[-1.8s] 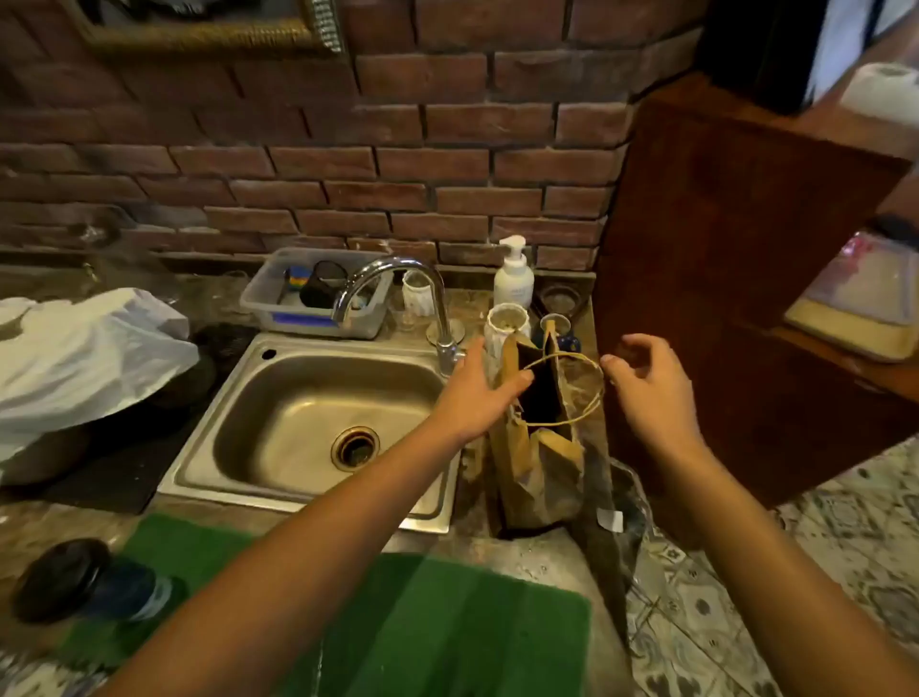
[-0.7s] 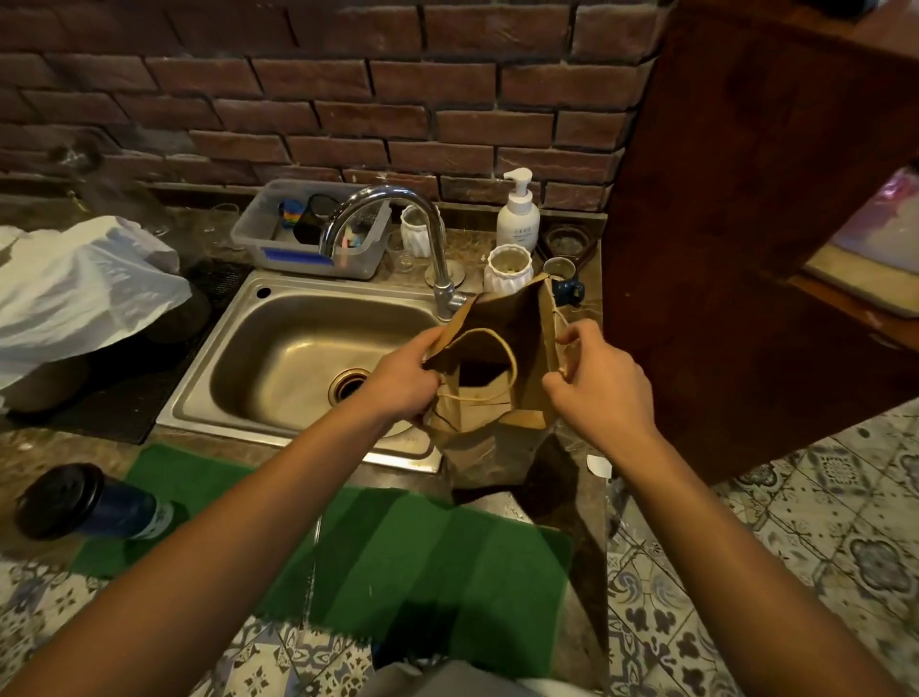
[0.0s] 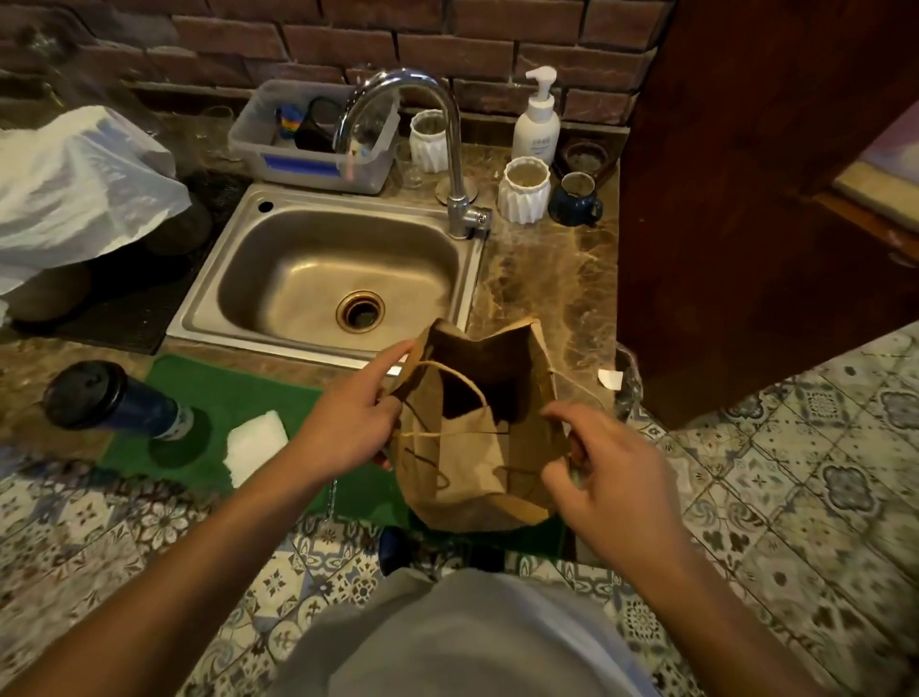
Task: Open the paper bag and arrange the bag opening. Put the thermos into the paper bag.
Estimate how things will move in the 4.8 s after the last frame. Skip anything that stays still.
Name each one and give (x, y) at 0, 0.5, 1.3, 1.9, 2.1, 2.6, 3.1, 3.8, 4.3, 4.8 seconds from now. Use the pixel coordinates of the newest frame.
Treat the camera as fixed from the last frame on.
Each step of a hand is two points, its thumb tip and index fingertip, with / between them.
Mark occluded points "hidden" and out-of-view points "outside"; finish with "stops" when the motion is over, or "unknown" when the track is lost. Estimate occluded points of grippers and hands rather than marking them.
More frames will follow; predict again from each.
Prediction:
brown paper bag with handles: (474, 428) (452, 436) (434, 443) (434, 443) (434, 443) (434, 443) (434, 443) (473, 455) (468, 456) (464, 431)
blue cup with black lid (thermos): (118, 402) (118, 402) (118, 402) (111, 395) (115, 393) (110, 332) (320, 310) (538, 304) (509, 363) (495, 366)
left hand: (394, 395)/(427, 337) (402, 416)/(386, 348) (97, 460)/(73, 433) (79, 421)/(75, 367) (80, 424)/(79, 362) (35, 330)/(64, 262) (253, 299)/(267, 255) (435, 413)/(428, 344) (417, 397)/(411, 344) (382, 383)/(390, 345)
right hand: (551, 461)/(540, 412) (483, 406)/(492, 367) (150, 444)/(172, 377) (69, 416)/(105, 351) (72, 418)/(111, 347) (40, 358)/(102, 279) (231, 355)/(349, 235) (538, 320)/(623, 260) (477, 412)/(530, 302) (481, 411)/(485, 303)

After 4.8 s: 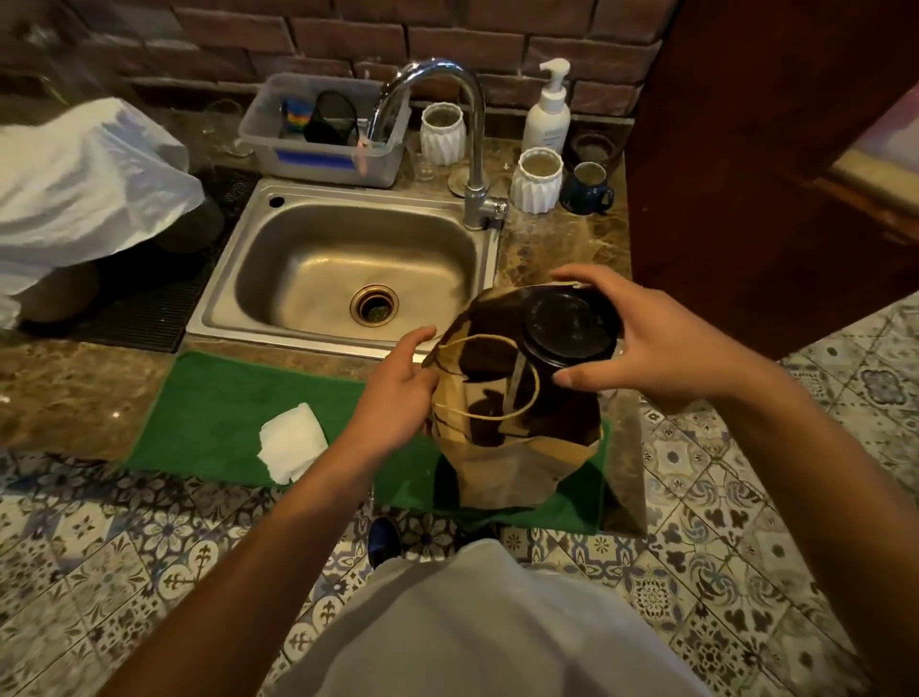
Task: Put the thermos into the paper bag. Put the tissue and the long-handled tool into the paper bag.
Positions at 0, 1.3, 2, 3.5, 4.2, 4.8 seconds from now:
brown paper bag with handles: (511, 410) (480, 418) (487, 390) stops
blue cup with black lid (thermos): (563, 338) (487, 364) (502, 374) stops
white tissue: (292, 443) (292, 443) (292, 443) (276, 424) (188, 379) (491, 315)
long thin wrapped straw (long-handled tool): (362, 436) (362, 436) (362, 436) (350, 387) (325, 336) (717, 290)
left hand: (437, 363)/(440, 327) (435, 364)/(442, 318) (287, 391)/(275, 358) (283, 428)/(268, 426) (218, 389)/(221, 369) (411, 362)/(405, 321)
right hand: (558, 379)/(548, 278) (503, 374)/(489, 314) (264, 371)/(269, 336) (363, 427)/(353, 426) (262, 395)/(286, 362) (574, 333)/(581, 315)

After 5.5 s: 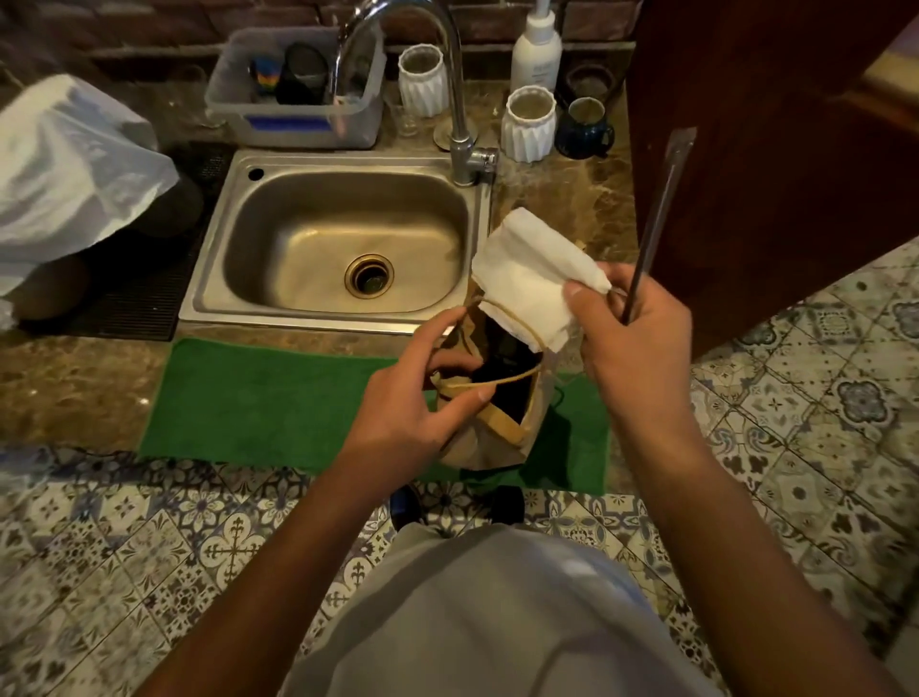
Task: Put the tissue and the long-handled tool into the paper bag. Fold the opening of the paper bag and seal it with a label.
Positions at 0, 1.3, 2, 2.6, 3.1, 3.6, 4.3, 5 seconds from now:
brown paper bag with handles: (503, 395) (478, 366) (476, 373) (476, 368) (480, 353) (476, 344) (467, 355) (466, 368)
white tissue: (534, 276) (428, 385) (428, 385) hidden hidden hidden hidden hidden
long thin wrapped straw (long-handled tool): (658, 223) (471, 324) (551, 256) hidden hidden hidden hidden hidden
left hand: (489, 389)/(461, 304) (428, 381)/(390, 292) (435, 386)/(405, 299) (439, 387)/(416, 299) (479, 390)/(449, 298) (449, 388)/(424, 312) (391, 349)/(408, 306) (413, 304)/(430, 295)
right hand: (578, 282)/(575, 268) (490, 337)/(483, 326) (493, 286)/(484, 305) (502, 303)/(508, 306) (482, 349)/(496, 391) (478, 328)/(469, 359) (512, 312)/(514, 267) (528, 331)/(514, 308)

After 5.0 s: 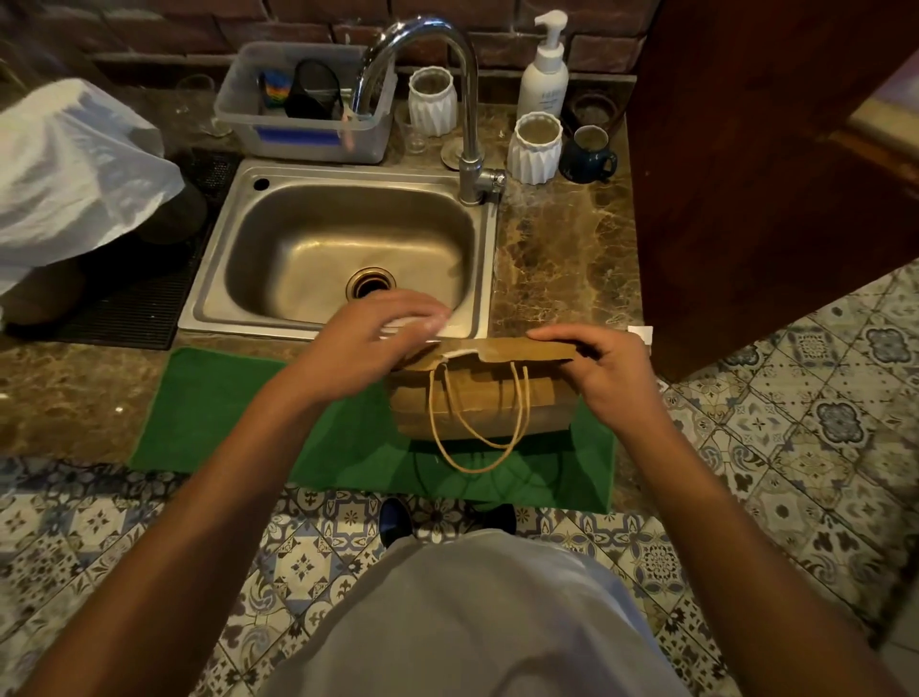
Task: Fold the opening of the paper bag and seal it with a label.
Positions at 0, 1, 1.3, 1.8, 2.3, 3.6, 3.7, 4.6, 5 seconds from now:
brown paper bag with handles: (482, 387) (498, 389) (500, 373) (508, 379) (520, 376) (524, 389) (522, 389) (510, 360) (508, 358)
small white label: (640, 333) (640, 333) (654, 328) (640, 333) (613, 269) (509, 373) (511, 377) (502, 391) (512, 384)
left hand: (438, 323)/(451, 313) (465, 362)/(471, 370) (459, 350)/(461, 357) (468, 370)/(467, 389) (492, 375)/(495, 384) (491, 361)/(502, 390) (496, 364)/(506, 396) (492, 370)/(494, 402) (495, 369)/(506, 406)
right hand: (546, 352)/(535, 329) (526, 340)/(524, 327) (632, 311)/(647, 309) (647, 335)/(649, 338) (605, 281)/(612, 279) (486, 377)/(534, 385) (485, 385)/(532, 389) (486, 428)/(502, 373) (473, 442)/(501, 377)

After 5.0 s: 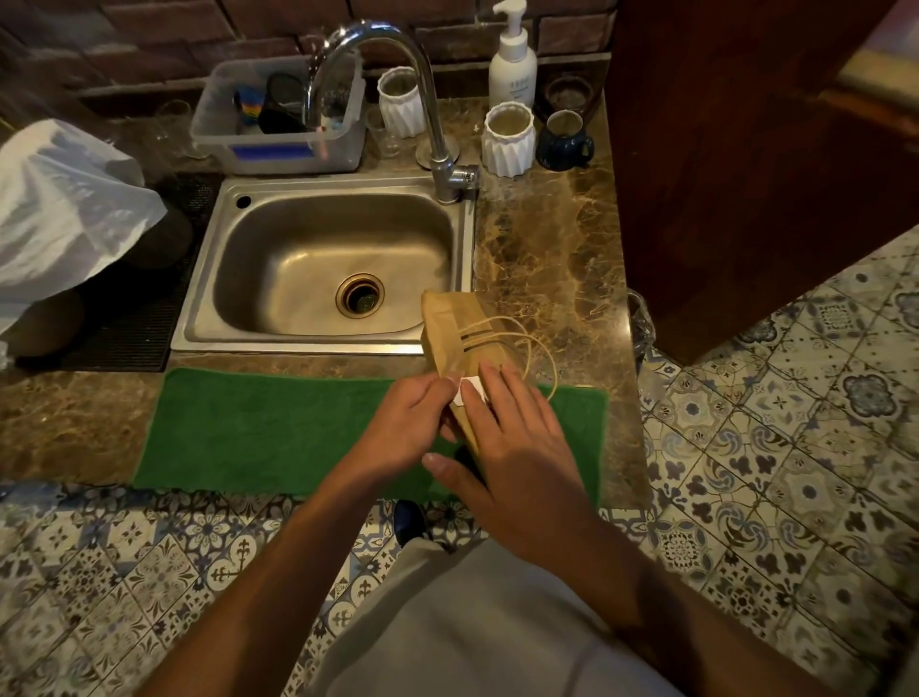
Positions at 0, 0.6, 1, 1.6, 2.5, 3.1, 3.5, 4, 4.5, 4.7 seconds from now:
brown paper bag with handles: (465, 362) (475, 362) (481, 369) (487, 365) (534, 400) (499, 389) (493, 397) (499, 412) (499, 407) (505, 407)
small white label: (468, 389) (473, 399) (481, 392) (499, 397) (533, 343) (505, 380) (485, 372) (498, 372) (503, 371) (512, 371)
left hand: (456, 374)/(469, 410) (462, 373)/(469, 413) (465, 369)/(471, 412) (477, 376)/(483, 420) (513, 324)/(510, 369) (502, 360)/(478, 389) (496, 354)/(466, 357) (470, 372)/(465, 366) (467, 369)/(463, 360) (483, 386)/(476, 357)
right hand: (426, 451)/(463, 382) (440, 447)/(479, 370) (456, 440)/(488, 369) (482, 462)/(487, 414) (551, 367)/(538, 352) (520, 363)/(522, 307) (502, 357)/(509, 344) (479, 380)/(480, 337) (508, 378)/(512, 363) (514, 377)/(523, 368)

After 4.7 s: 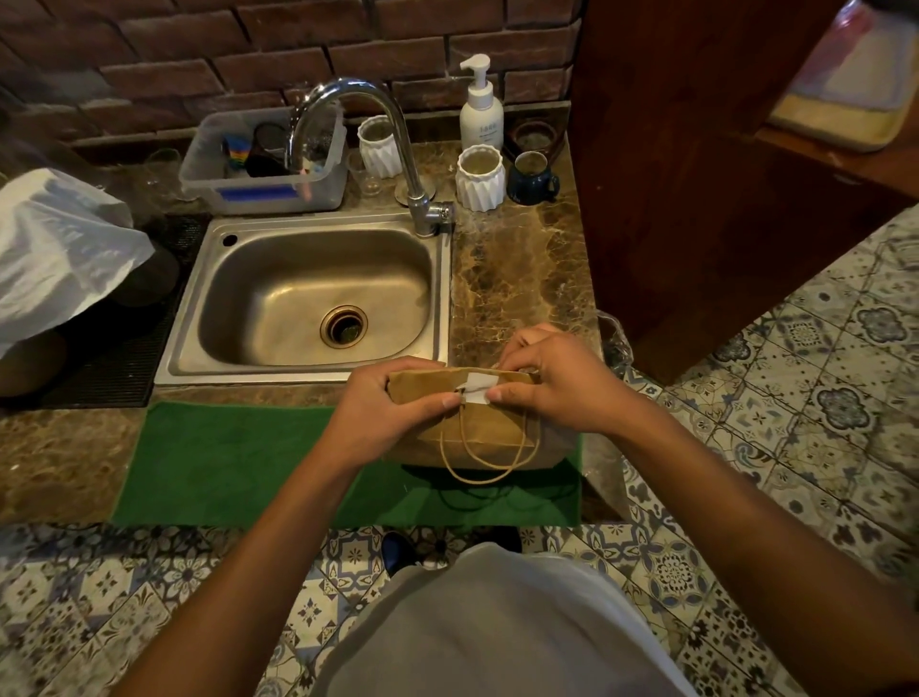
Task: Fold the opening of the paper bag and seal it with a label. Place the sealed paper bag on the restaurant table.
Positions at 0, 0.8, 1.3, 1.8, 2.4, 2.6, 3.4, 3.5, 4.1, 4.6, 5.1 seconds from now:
brown paper bag with handles: (477, 423) (469, 425) (459, 421) (450, 414) (415, 423) (401, 429) (327, 546) (355, 592) outside hidden hidden
small white label: (480, 387) (476, 382) (463, 381) (439, 372) (401, 378) (389, 380) (347, 491) (381, 538) outside hidden hidden
left hand: (454, 403)/(448, 376) (446, 388)/(438, 387) (433, 384)/(424, 386) (402, 373)/(400, 378) (355, 378)/(360, 384) (343, 375)/(348, 375) (290, 428)/(303, 413) (325, 461)/(344, 450) outside unknown
right hand: (484, 394)/(493, 386) (468, 392)/(477, 379) (481, 393)/(499, 377) (517, 368)/(499, 358) (497, 367)/(475, 339) (489, 378)/(468, 347) (449, 559)/(440, 522) (478, 628)/(482, 588) outside unknown

